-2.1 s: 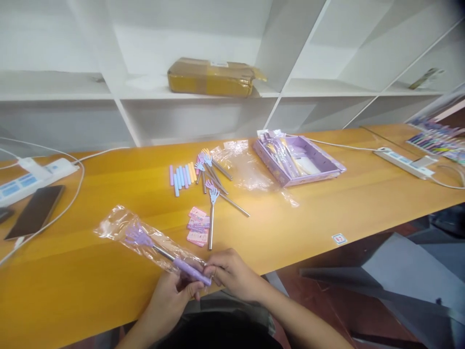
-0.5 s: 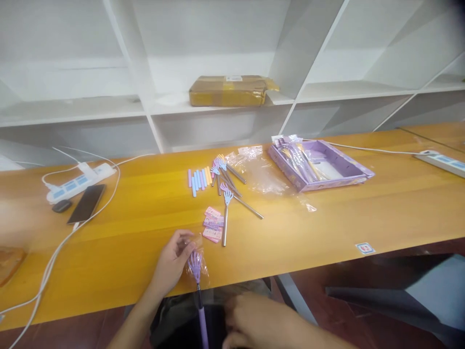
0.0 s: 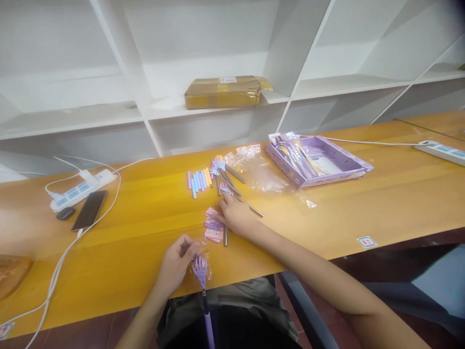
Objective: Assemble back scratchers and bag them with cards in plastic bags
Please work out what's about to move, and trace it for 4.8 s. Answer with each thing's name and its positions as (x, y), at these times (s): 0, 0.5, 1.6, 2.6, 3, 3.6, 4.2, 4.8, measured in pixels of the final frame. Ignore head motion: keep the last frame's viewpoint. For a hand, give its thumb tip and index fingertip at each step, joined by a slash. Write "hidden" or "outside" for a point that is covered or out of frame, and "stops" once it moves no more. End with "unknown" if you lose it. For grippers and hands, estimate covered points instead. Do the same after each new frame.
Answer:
purple back scratcher in clear plastic bag: (205, 301) (202, 304) (204, 303) (204, 292) (204, 292) (205, 290) (203, 290) (201, 288)
pink printed card: (213, 214) (213, 211) (199, 220) (198, 233) (200, 234) (199, 239) (199, 237) (197, 242)
left hand: (198, 241)/(193, 253) (183, 236)/(192, 253) (198, 252)/(198, 234) (175, 244)/(194, 229) (177, 245)/(199, 228) (178, 249)/(198, 227) (176, 249)/(198, 225) (174, 250)/(196, 224)
right hand: (215, 213)/(222, 208) (211, 210)/(217, 211) (200, 224)/(202, 215) (202, 228)/(201, 228) (202, 233)/(198, 227) (204, 235)/(198, 231) (210, 231)/(196, 228) (208, 236)/(197, 234)

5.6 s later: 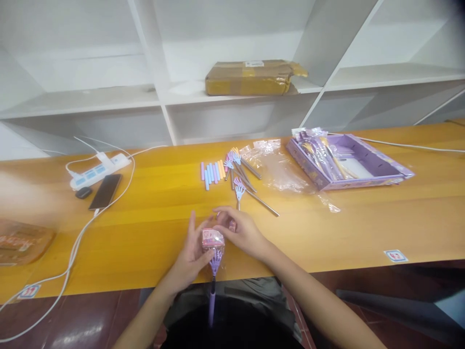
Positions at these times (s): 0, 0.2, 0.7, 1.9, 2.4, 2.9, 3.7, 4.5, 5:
purple back scratcher in clear plastic bag: (214, 282) (218, 280) (225, 282) (222, 289) (226, 286) (231, 281) (456, 87) (349, 136) (312, 152)
pink printed card: (213, 238) (215, 233) (215, 236) (212, 241) (218, 243) (231, 240) outside (344, 105) (299, 133)
left hand: (211, 249)/(195, 212) (218, 242)/(223, 235) (219, 240)/(224, 244) (211, 238)/(218, 242) (218, 246)/(225, 254) (238, 269)/(235, 261) (226, 261)/(233, 256) (229, 263)/(235, 264) (231, 263)/(236, 267)
right hand: (215, 225)/(212, 214) (222, 228)/(215, 227) (229, 240)/(218, 236) (228, 252)/(219, 246) (246, 310)/(234, 283) (231, 312)/(229, 302) (410, 119)/(399, 139) unknown

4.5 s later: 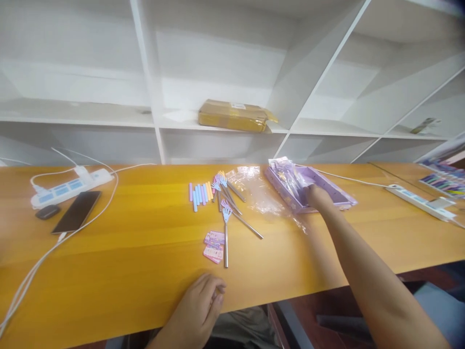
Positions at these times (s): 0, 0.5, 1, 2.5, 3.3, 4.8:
purple back scratcher in clear plastic bag: (315, 171) (289, 181) stops
pink printed card: (309, 147) (278, 164) stops
purple handle sleeve: (190, 192) (190, 192) (190, 192) (186, 194) (208, 201) (208, 201)
telescopic metal rod with purple claw: (243, 221) (243, 221) (243, 221) (245, 220) (260, 189) (250, 195)
left hand: (221, 294)/(227, 295) (223, 294)/(228, 298) (197, 220)/(202, 224) (181, 198)/(183, 190) (201, 203)/(202, 200) (203, 204)/(204, 207)

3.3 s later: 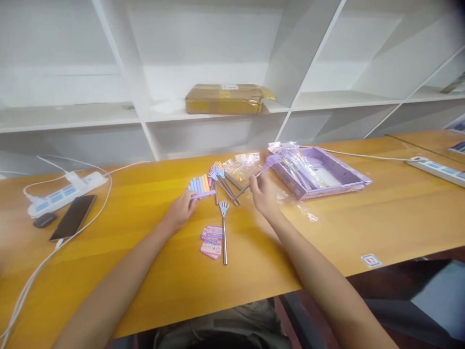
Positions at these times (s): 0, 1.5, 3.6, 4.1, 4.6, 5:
telescopic metal rod with purple claw: (256, 178) (244, 186) hidden (240, 184) (239, 187) (237, 188)
left hand: (195, 199)/(196, 196) (196, 200)/(199, 202) (197, 200)/(196, 203) (196, 199)/(193, 205) stops

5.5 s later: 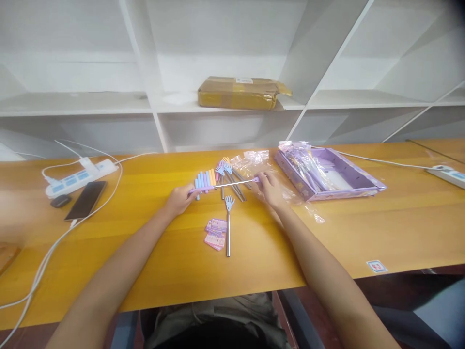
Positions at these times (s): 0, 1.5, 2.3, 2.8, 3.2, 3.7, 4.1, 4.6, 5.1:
purple handle sleeve: (201, 190) (199, 196) (199, 191) (187, 193) (187, 200) (195, 194) (183, 208) (187, 212) (188, 214)
telescopic metal rod with purple claw: (238, 183) (239, 188) (232, 186) (218, 197) (219, 197) (229, 191) (214, 201) (216, 206) (215, 211)
left hand: (199, 191)/(195, 197) (199, 198)/(201, 195) (200, 193)/(204, 195) (186, 182)/(180, 195) (177, 180)/(186, 192) (192, 196)/(191, 196) (182, 207)/(186, 210) (186, 212)/(187, 214) (188, 214)/(188, 217)
right hand: (258, 172)/(256, 180) (250, 180)/(255, 186) (246, 187)/(245, 179) (229, 199)/(231, 200) (232, 197)/(230, 200) (240, 191)/(236, 191) (230, 199)/(228, 201) (227, 205)/(223, 207) (224, 210)/(221, 212)

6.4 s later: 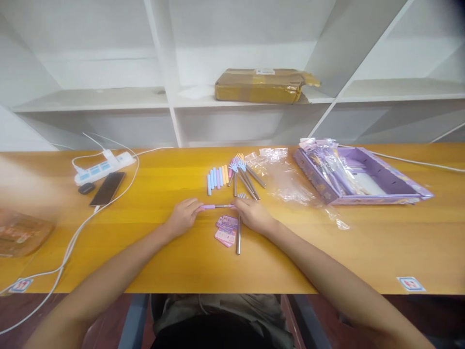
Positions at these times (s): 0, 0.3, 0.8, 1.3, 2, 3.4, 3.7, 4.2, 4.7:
purple handle sleeve: (203, 207) (206, 204) (201, 206) (199, 203) (148, 212) (144, 232) (150, 232) (139, 237) (203, 245)
telescopic metal rod with purple claw: (227, 207) (230, 202) (226, 203) (224, 203) (224, 205) (243, 231) (248, 230) (244, 234) (229, 244)
left hand: (202, 208)/(202, 209) (203, 207)/(204, 206) (195, 207)/(201, 207) (193, 205)/(194, 206) (145, 212)/(146, 217) (152, 232)/(150, 228) (151, 235)/(156, 230) (142, 242)/(149, 234) (201, 249)/(210, 244)
right hand: (233, 206)/(229, 208) (238, 201)/(233, 202) (231, 205)/(231, 204) (230, 207)/(229, 206) (300, 204)/(284, 201) (347, 237)/(344, 225) (355, 234)/(349, 226) (350, 244)/(341, 231) (254, 252)/(241, 249)

